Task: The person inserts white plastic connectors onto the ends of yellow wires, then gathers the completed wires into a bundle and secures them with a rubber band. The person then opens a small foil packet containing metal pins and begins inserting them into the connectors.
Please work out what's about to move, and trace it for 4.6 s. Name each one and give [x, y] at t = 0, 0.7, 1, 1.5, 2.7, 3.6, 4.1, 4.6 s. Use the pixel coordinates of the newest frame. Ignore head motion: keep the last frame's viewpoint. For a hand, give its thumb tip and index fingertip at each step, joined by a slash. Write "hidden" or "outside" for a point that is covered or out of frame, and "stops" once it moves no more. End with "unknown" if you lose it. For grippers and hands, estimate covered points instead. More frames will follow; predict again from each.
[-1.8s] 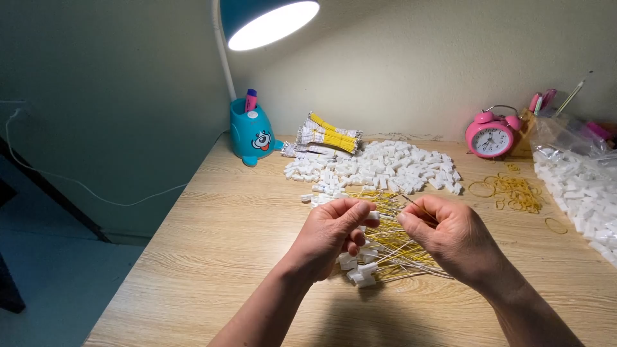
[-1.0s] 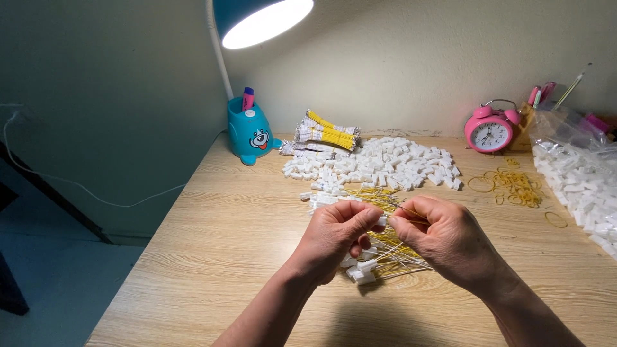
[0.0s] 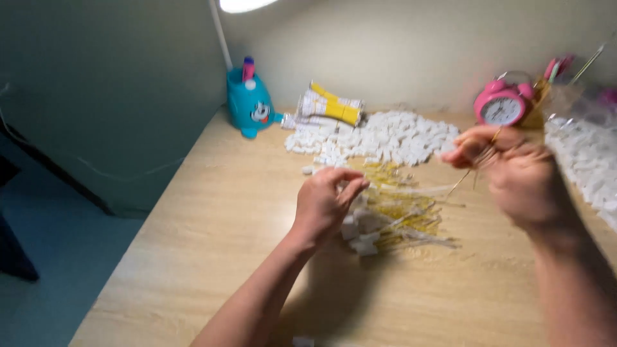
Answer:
white connector with white wire: [303, 341] [305, 336] [302, 237] [396, 182] [389, 191] [394, 193] [395, 194] [376, 173]
yellow wire: [492, 143] [501, 140] [474, 149] [440, 173] [436, 182] [425, 189] [422, 189] hidden
left hand: [367, 182]/[361, 180] [306, 344]/[311, 338] [307, 241]/[311, 240] [398, 190]/[400, 190] [383, 181]/[390, 186] [386, 185]/[393, 187] [390, 184]/[392, 191] [373, 168]/[375, 167]
right hand: [466, 144]/[459, 142] [467, 139]/[474, 142] [446, 174]/[436, 168] [422, 190]/[419, 192] [427, 192]/[429, 201] [419, 191]/[423, 199] [408, 194]/[413, 196] [456, 162]/[448, 146]

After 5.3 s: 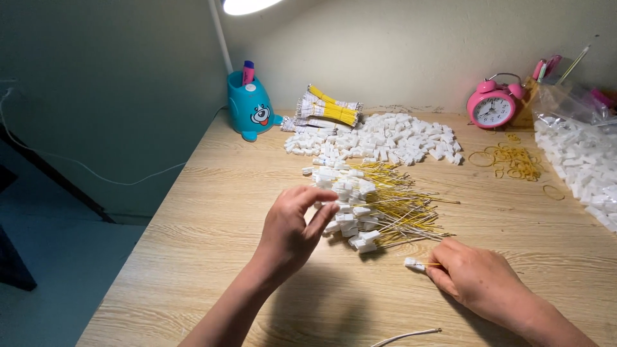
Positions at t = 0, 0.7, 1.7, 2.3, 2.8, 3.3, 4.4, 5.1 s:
white connector with white wire: [390, 339] [336, 311] [377, 178] [379, 179] [380, 178] [383, 186] stops
yellow wire: hidden hidden hidden hidden [432, 178] [434, 184] [432, 186] [426, 189]
white connector with yellow and white wires: [427, 265] [374, 188] hidden hidden hidden hidden hidden hidden
left hand: [336, 207]/[335, 201] [337, 319]/[334, 313] [371, 169]/[374, 178] [375, 179]/[375, 172] [372, 178]/[375, 170] [375, 184]/[381, 174] [375, 187]/[380, 173] [378, 188]/[378, 174]
right hand: [429, 270]/[439, 273] [383, 186]/[374, 191] [429, 194]/[431, 193] [409, 202]/[413, 211] [417, 176]/[419, 183] [417, 183]/[420, 192] [419, 185]/[421, 196] [414, 188]/[422, 200]

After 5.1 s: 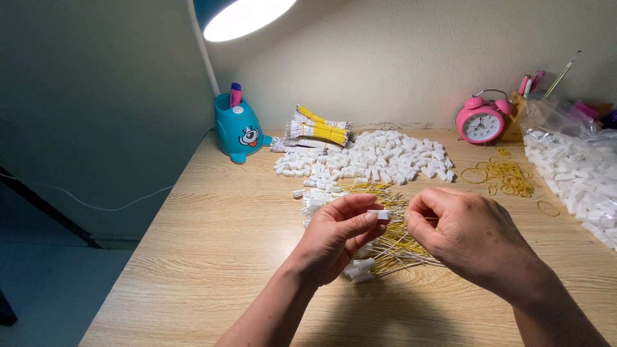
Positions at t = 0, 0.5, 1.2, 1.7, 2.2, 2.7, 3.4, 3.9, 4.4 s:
bundle of yellow and white wires with white connectors: [383, 239] [383, 239] [383, 239] [383, 239] [383, 239] [383, 239] [355, 235] [349, 246] [347, 247]
white connector with white wire: [379, 215] [379, 216] [378, 215] [383, 217] [381, 215] [348, 195] hidden hidden hidden
left hand: [373, 217]/[373, 201] [374, 218]/[374, 201] [372, 219]/[373, 201] [376, 221]/[375, 203] [374, 220]/[373, 204] [350, 199]/[349, 186] [300, 215]/[296, 200] [294, 187]/[292, 183] [300, 187]/[304, 181]
right hand: [411, 216]/[420, 229] [415, 218]/[422, 227] [418, 220]/[425, 230] [408, 222]/[417, 230] [400, 216]/[405, 224] [404, 227]/[402, 178] [370, 274]/[356, 206] [353, 247]/[360, 188] [335, 221]/[340, 199]

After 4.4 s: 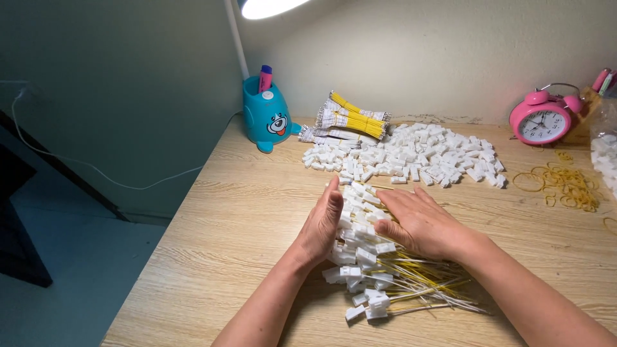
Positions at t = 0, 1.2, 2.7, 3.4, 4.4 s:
bundle of yellow and white wires with white connectors: [381, 251] [398, 274] stops
yellow wire: hidden [383, 199] [409, 185] stops
left hand: [336, 185]/[337, 175] [339, 178]/[344, 162] [371, 223]/[371, 193] [400, 266]/[383, 213] [396, 262]/[389, 241]
right hand: [369, 222]/[373, 196] [405, 203]/[388, 202] [422, 260]/[424, 261] [426, 271]/[437, 269] [443, 225]/[432, 221]

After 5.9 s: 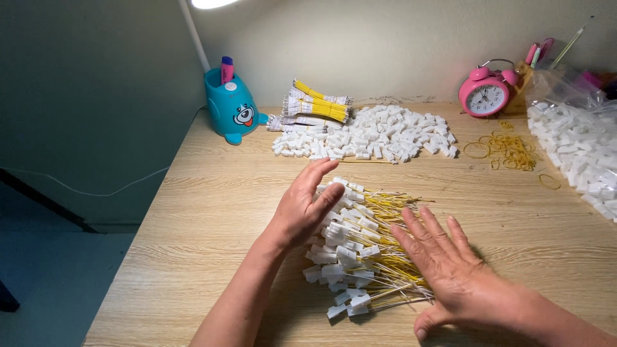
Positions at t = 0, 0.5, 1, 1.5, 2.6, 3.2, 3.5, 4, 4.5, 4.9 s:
bundle of yellow and white wires with white connectors: [366, 248] [364, 243] [368, 242] [372, 236] [330, 209] [324, 211] [324, 212] [321, 207] [316, 210] [313, 207]
left hand: [339, 185]/[338, 162] [359, 172]/[358, 183] [412, 208]/[387, 174] [409, 267]/[373, 209] [350, 198]/[347, 199] [343, 214]/[342, 200] [336, 227]/[340, 209] [336, 210]/[338, 201] [338, 222]/[338, 205] [330, 212]/[331, 202]
right hand: [411, 341]/[393, 230] [389, 292]/[362, 192] [421, 294]/[419, 237] [414, 238]/[386, 248] [434, 234]/[410, 234] [386, 244]/[377, 247] [391, 245]/[381, 243] [386, 243]/[376, 241] [359, 252]/[370, 239] [361, 228]/[367, 231]

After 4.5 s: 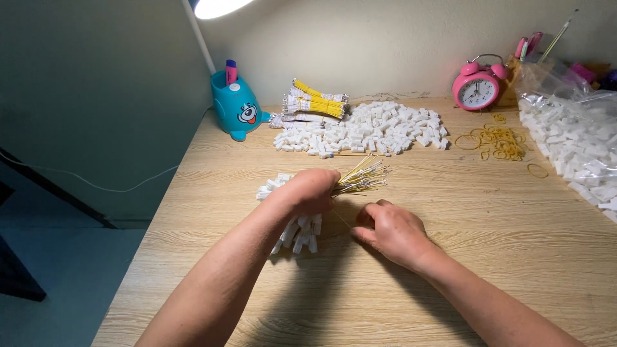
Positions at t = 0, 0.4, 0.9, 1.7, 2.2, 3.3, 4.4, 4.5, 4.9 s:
bundle of yellow and white wires with white connectors: [313, 198] [310, 195] [306, 189] [337, 186] [359, 216] [320, 183] [313, 187] [320, 187] [333, 193]
white connector with yellow and white wires: hidden hidden hidden hidden [378, 289] [378, 289] [434, 127] [406, 96] [335, 170]
left hand: [332, 207]/[333, 192] [325, 198]/[325, 190] [318, 192]/[318, 187] [350, 182]/[357, 178] [388, 219]/[366, 175] [302, 159]/[312, 154] [302, 165]/[299, 162] [317, 162]/[313, 160] [325, 166]/[330, 160]
right hand: [351, 234]/[362, 223] [352, 212]/[358, 215] [348, 162]/[346, 165] [320, 218]/[342, 143] [353, 193]/[336, 189] [404, 160]/[388, 159] [435, 168]/[432, 167] [427, 149]/[432, 142] [347, 164]/[347, 178]

